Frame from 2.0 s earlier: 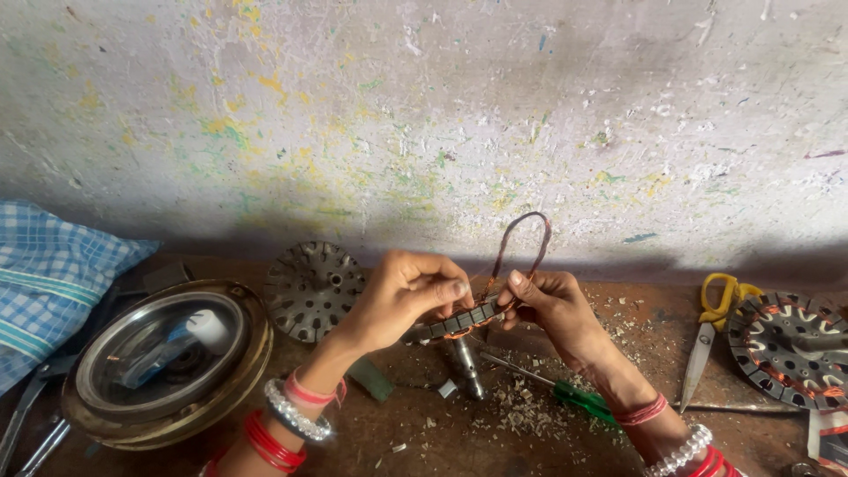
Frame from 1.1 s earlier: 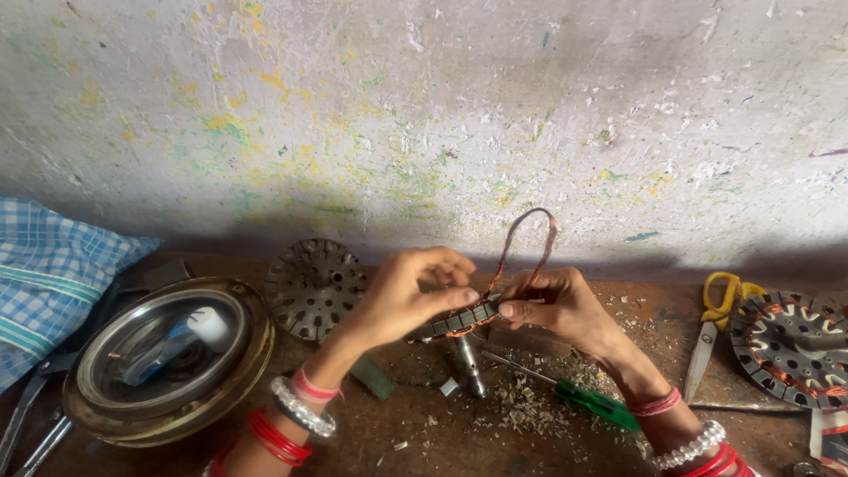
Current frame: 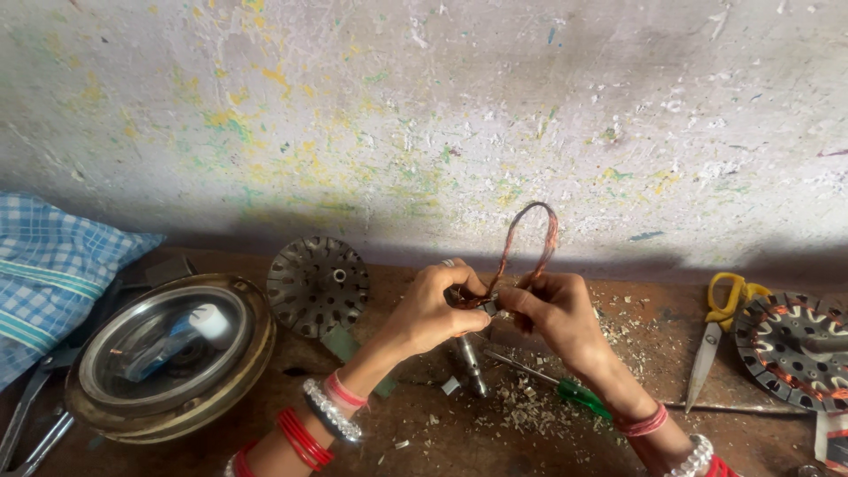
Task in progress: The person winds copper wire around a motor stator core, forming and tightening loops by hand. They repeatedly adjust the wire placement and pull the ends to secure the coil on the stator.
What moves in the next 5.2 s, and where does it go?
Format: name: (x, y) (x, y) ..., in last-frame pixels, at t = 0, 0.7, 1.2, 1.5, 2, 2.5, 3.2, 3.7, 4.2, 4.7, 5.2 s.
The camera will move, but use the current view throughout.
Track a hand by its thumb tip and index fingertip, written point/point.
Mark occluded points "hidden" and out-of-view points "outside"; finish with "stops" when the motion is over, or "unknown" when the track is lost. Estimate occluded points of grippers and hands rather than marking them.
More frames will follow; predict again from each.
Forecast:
copper wire coil loop: (529, 242) (530, 243) (529, 230) (539, 235) (508, 232) (517, 234) (519, 234) (507, 234) (514, 235) (502, 236) (517, 238)
left hand: (483, 323)/(478, 302) (486, 322)/(482, 308) (488, 324)/(485, 314) (492, 319)/(488, 300) (482, 293)/(481, 294) (486, 291)/(487, 295) (477, 306)/(477, 306) (479, 293)/(481, 294) (477, 296)/(483, 294) (477, 306)/(477, 303) (460, 287)/(468, 279)
right hand: (508, 295)/(503, 303) (507, 304)/(507, 305) (506, 273)/(500, 279) (516, 273)/(511, 285) (502, 306)/(493, 300) (500, 304)/(492, 297) (512, 321)/(492, 302) (492, 326)/(485, 305) (491, 320)/(485, 303) (492, 351)/(487, 345) (476, 335)/(480, 306)

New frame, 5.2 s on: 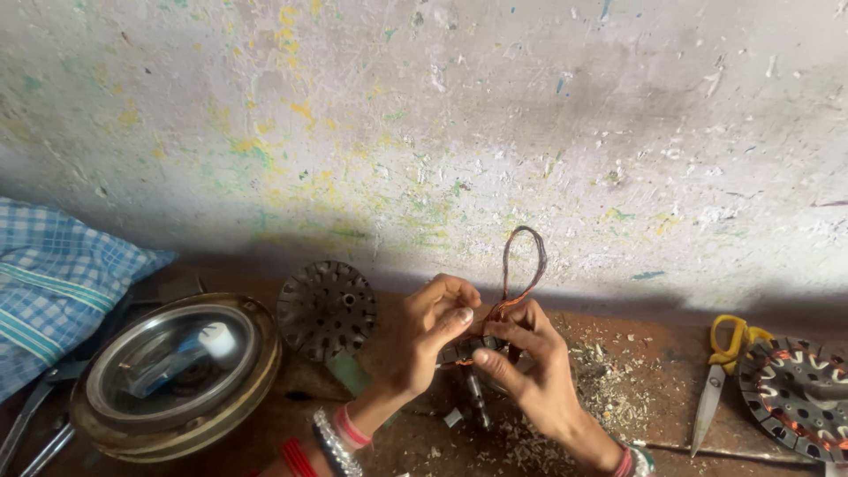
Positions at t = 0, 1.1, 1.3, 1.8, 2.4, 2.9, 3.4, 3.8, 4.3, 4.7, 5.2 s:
copper wire coil loop: (521, 269) (523, 275) (515, 288) (532, 275) (523, 272) (530, 270) (527, 273) (525, 270) (533, 269) (507, 269) (491, 274)
left hand: (465, 314)/(473, 307) (459, 319)/(480, 314) (467, 311)/(479, 315) (474, 320)/(480, 326) (492, 340)/(482, 329) (495, 348)/(480, 334) (499, 354)/(478, 336) (495, 356)/(479, 338) (496, 353)/(479, 338) (485, 331)/(486, 322) (476, 331)/(483, 335)
right hand: (479, 362)/(484, 334) (483, 371)/(494, 332) (472, 376)/(478, 359) (549, 318)/(539, 322) (514, 341)/(505, 347) (525, 332)/(514, 348) (523, 331)/(513, 347) (514, 338)/(516, 338) (512, 318)/(515, 325) (496, 293)/(493, 305) (513, 307)/(506, 302)

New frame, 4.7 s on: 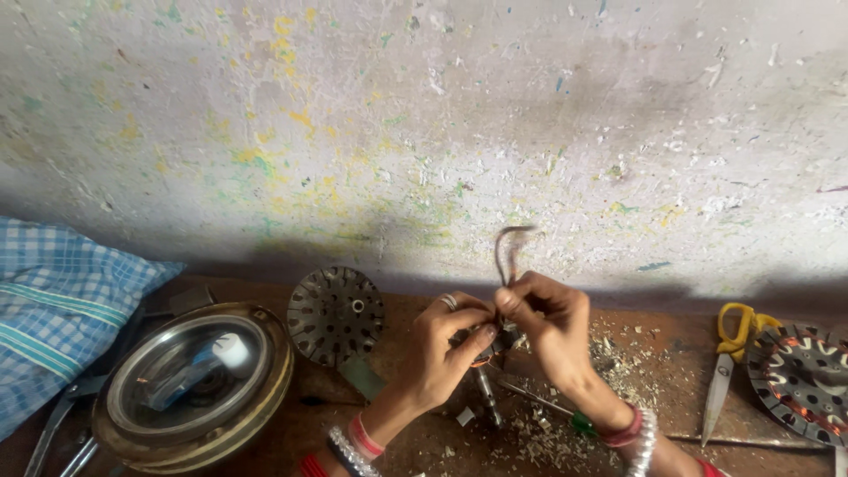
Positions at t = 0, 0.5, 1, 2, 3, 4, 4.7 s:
motor stator core with steel shaft: (480, 346) (481, 351) (473, 352) (474, 349) (482, 343) (476, 358) (472, 367)
copper wire coil loop: (511, 269) (496, 275) (467, 258) (489, 264) (498, 256) (495, 259) (471, 276)
left hand: (492, 330)/(492, 322) (484, 331)/(490, 334) (442, 230)/(456, 228) (455, 206)/(476, 211) (449, 213)/(452, 194) (445, 248)/(426, 192) (483, 378)/(466, 347)
right hand: (502, 293)/(499, 304) (518, 307)/(512, 301) (486, 372)/(512, 313) (533, 222)/(519, 204) (539, 235)/(528, 210) (485, 342)/(495, 308) (475, 358)/(482, 328)

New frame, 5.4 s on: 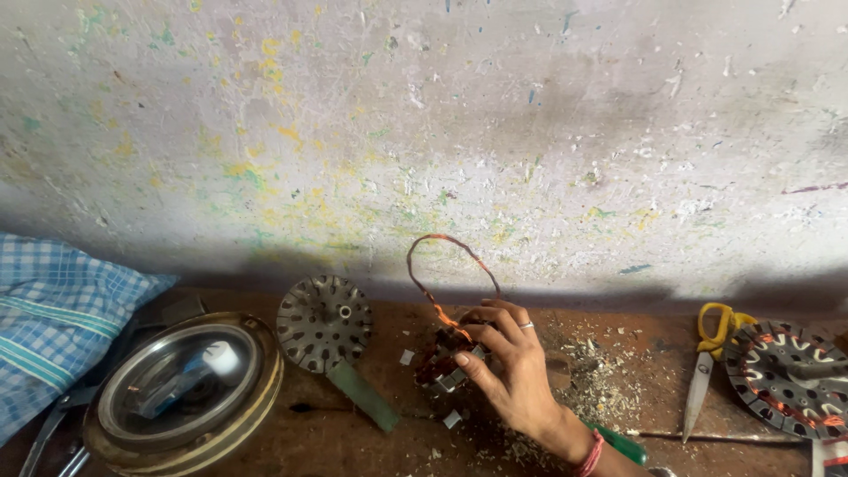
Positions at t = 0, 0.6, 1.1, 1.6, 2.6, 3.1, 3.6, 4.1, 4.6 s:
motor stator core with steel shaft: (453, 364) (452, 364) (454, 367) (456, 363) (486, 337) stops
copper wire coil loop: (452, 277) (451, 276) (446, 286) (457, 278) (499, 262) (516, 256) (522, 261) (502, 258) (505, 262)
left hand: (495, 393)/(481, 379) (497, 395)/(480, 381) (492, 401)/(480, 386) (506, 433)/(513, 416) (499, 357)/(495, 305) (508, 364)/(498, 310) (500, 362)/(496, 325) (493, 351)/(486, 315) (493, 349)/(489, 324)
right hand: (455, 355)/(461, 328) (456, 357)/(463, 328) (453, 369)/(464, 338) (457, 370)/(465, 327) (529, 310)/(498, 315) (507, 314)/(500, 316) (504, 310)/(500, 321) (511, 343)/(500, 312) (515, 353)/(517, 344)

